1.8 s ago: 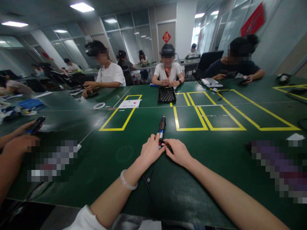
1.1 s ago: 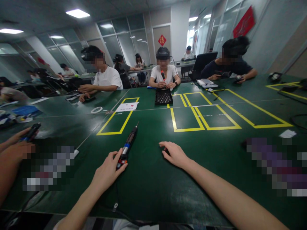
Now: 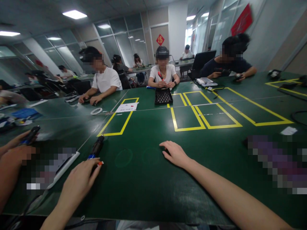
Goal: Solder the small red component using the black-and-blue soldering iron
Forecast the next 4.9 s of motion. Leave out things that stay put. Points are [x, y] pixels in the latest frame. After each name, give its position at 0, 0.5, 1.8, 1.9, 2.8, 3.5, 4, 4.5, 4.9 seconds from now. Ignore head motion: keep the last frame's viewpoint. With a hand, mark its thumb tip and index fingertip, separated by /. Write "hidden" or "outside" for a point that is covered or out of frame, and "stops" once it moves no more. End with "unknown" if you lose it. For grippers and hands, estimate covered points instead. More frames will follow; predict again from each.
black-and-blue soldering iron: [93, 155] [91, 159] [91, 159] [91, 159] [90, 159] [138, 141] [160, 133] [160, 132] [153, 137]
small red component: [100, 164] [168, 144] [166, 142] [166, 143] [166, 145] [165, 146] [165, 144] [165, 144] [151, 151]
left hand: [102, 168]/[101, 165] [169, 146]/[170, 143] [166, 143]/[166, 142] [167, 143]/[166, 143] [87, 184]/[88, 166] [139, 162]/[137, 148] [163, 153]/[160, 138] [167, 149]/[161, 139] [153, 153]/[150, 141]
right hand: [165, 152]/[160, 147] [171, 146]/[165, 138] [168, 144]/[167, 141] [168, 145]/[167, 142] [168, 145]/[166, 143] [167, 146]/[165, 144] [168, 146]/[167, 143] [169, 146]/[164, 142] [167, 150]/[162, 147]

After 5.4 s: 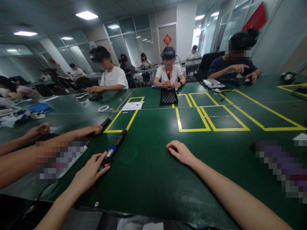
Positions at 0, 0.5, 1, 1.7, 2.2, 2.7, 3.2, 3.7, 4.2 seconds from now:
black-and-blue soldering iron: [113, 150] [108, 149] [103, 149] [101, 151] stops
small red component: [107, 165] [106, 164] [105, 164] [165, 142] [168, 144] [170, 143] [170, 144] stops
right hand: [170, 149]/[167, 149] [170, 149]/[167, 149] [170, 149]/[167, 149] [171, 147]/[167, 140] [171, 143]/[171, 143] [170, 144]/[170, 143] [171, 143]/[171, 143] [171, 144]/[170, 143] [170, 146]/[170, 145]

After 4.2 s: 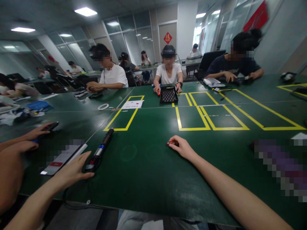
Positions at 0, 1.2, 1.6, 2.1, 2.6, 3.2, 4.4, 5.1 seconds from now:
black-and-blue soldering iron: [100, 150] [158, 133] [161, 132] [161, 132] [149, 137] [105, 148] [107, 144] [104, 150]
small red component: [168, 144] [168, 143] [165, 143] [165, 144] [147, 152] [102, 162] [117, 158] [170, 140]
left hand: [94, 170]/[95, 154] [160, 152]/[157, 140] [164, 152]/[160, 139] [167, 147]/[160, 137] [148, 152]/[145, 140] [102, 162]/[100, 151] [117, 157]/[119, 158] [169, 143]/[169, 141]
right hand: [170, 145]/[170, 144] [169, 144]/[169, 142] [167, 145]/[167, 143] [169, 146]/[164, 141] [168, 150]/[163, 144] [167, 149]/[164, 149] [167, 150]/[164, 149] [170, 143]/[169, 141]

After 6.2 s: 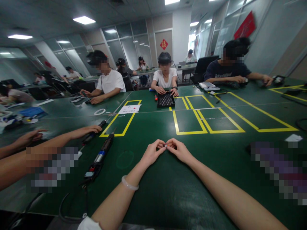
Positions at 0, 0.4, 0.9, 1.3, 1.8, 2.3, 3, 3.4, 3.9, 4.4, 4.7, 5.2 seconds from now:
black-and-blue soldering iron: [100, 158] [100, 158] [100, 158] [100, 158] [100, 157] [126, 146] [158, 138] [158, 138] [158, 136] [144, 145] [117, 153] [96, 158]
small red component: [166, 146] [167, 146] [166, 148] [166, 148] [164, 150] [163, 150] [162, 150] [161, 150] [160, 150] [142, 159] [112, 169] [90, 176]
left hand: [166, 148]/[166, 146] [166, 148]/[166, 146] [166, 149]/[165, 147] [149, 152]/[150, 143] [94, 180]/[94, 161] [128, 165]/[124, 153] [162, 159]/[157, 144] [162, 159]/[158, 145] [163, 151]/[157, 142] [142, 160]/[140, 147] [113, 169]/[112, 157] [91, 177]/[91, 164]
right hand: [167, 147]/[166, 145] [167, 147]/[167, 145] [168, 149]/[166, 147] [167, 150]/[166, 148] [167, 150]/[166, 149] [166, 151]/[165, 149] [165, 152]/[164, 150] [165, 154]/[162, 152] stops

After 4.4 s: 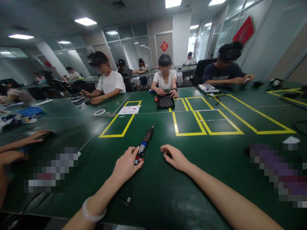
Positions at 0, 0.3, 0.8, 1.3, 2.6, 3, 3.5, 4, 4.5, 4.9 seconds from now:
black-and-blue soldering iron: [144, 146] [116, 154] [95, 159] [94, 158] [92, 162] [92, 162] [92, 162] [95, 160] [125, 148] [154, 139]
small red component: [141, 160] [111, 170] [89, 177] [91, 176] [163, 151] [163, 151] [163, 152] [162, 153] [162, 154] [163, 152]
left hand: [142, 161]/[140, 148] [112, 170]/[111, 158] [90, 178]/[90, 165] [93, 177]/[93, 173] [164, 151]/[164, 148] [163, 152]/[163, 149] [124, 163]/[123, 148] [90, 182]/[91, 165] [124, 168]/[124, 153] [155, 161]/[154, 144]

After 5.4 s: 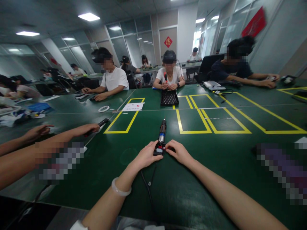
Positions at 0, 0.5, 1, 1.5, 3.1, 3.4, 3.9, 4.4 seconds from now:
black-and-blue soldering iron: [162, 135] [162, 135] [162, 135] [164, 132] hidden [97, 153] [95, 157] [95, 157]
small red component: [165, 148] [165, 147] [165, 148] [165, 145] hidden [96, 164] [168, 145] [169, 145]
left hand: [162, 157]/[162, 141] [167, 149]/[161, 143] [167, 151]/[161, 140] [167, 147]/[163, 136] unknown

